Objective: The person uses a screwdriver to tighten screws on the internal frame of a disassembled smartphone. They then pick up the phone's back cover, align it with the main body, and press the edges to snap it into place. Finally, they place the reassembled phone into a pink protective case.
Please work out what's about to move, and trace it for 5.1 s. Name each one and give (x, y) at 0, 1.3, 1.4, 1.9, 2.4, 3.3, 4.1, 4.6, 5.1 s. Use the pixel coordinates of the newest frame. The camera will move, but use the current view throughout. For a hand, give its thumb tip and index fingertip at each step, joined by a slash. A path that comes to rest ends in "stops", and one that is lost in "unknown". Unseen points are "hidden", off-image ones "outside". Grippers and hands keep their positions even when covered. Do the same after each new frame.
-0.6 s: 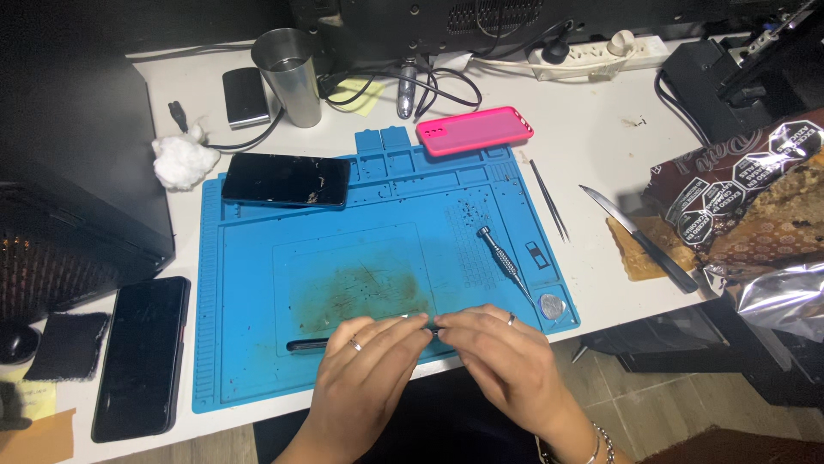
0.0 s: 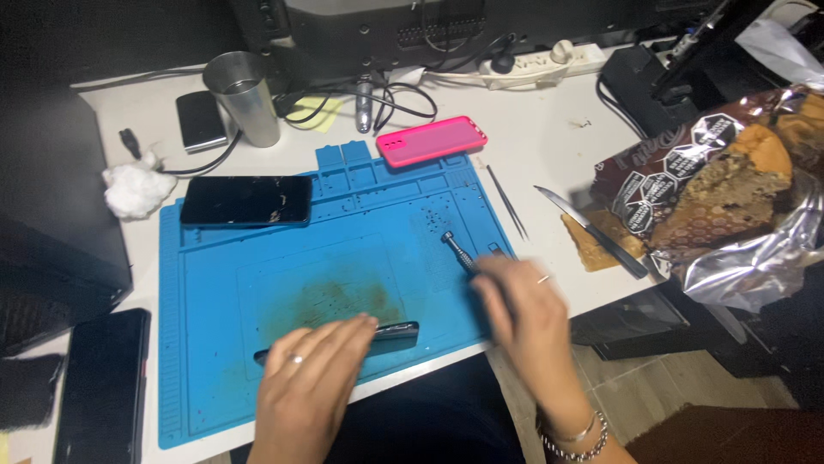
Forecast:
black smartphone: (339, 344) (342, 353) (342, 352) (342, 354) (335, 364) (321, 366) (315, 360) (323, 353) (385, 323)
small black SIM tray: (496, 250) (424, 290) (417, 296) (413, 303) hidden hidden hidden hidden hidden
left hand: (357, 354)/(374, 327) (328, 365)/(324, 348) (326, 365)/(325, 348) (328, 364)/(324, 347) (327, 376)/(316, 337) (329, 378)/(317, 345) (326, 373)/(316, 342) (325, 371)/(319, 348) (346, 338)/(343, 321)
right hand: (479, 285)/(477, 264) (432, 292)/(426, 277) (425, 300)/(430, 261) (428, 300)/(418, 308) (418, 324)/(406, 315) (404, 344)/(391, 336) (383, 354)/(380, 339) (399, 338)/(394, 327) (397, 344)/(393, 345)

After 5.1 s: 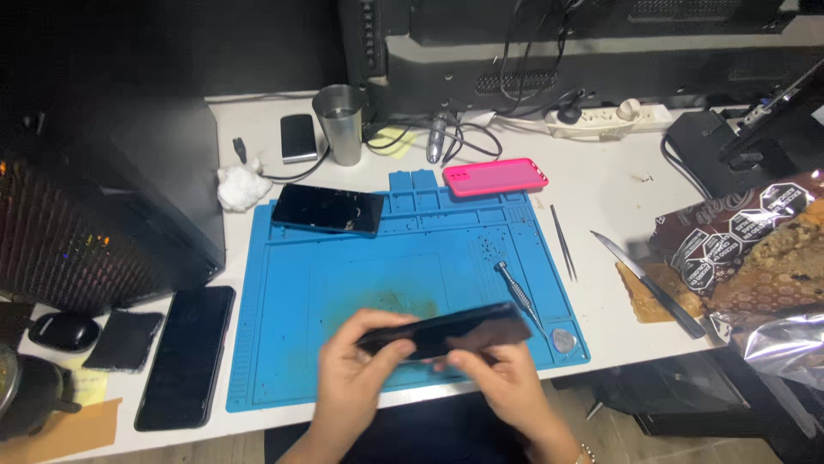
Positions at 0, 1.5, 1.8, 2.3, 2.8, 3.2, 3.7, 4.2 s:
black smartphone: (444, 334) (433, 327) (418, 342) (415, 342) (413, 333) (400, 335) (400, 348) (437, 313)
pink phone case: hidden (385, 318) (381, 338) (404, 339) (404, 329) (394, 333) (396, 346) (426, 311)
left hand: (410, 340)/(409, 324) (387, 279)/(371, 221) (370, 300)/(376, 258) (379, 315)/(382, 274) (376, 316)/(389, 278) (405, 338)/(403, 316) (412, 355)/(406, 329) (408, 367)/(409, 324)
right hand: (452, 356)/(446, 357) (452, 344)/(437, 339) (439, 353)/(426, 349) (437, 356)/(437, 341) (432, 344)/(440, 353) (419, 348)/(452, 355) (432, 335)/(420, 314) (489, 273)/(484, 257)

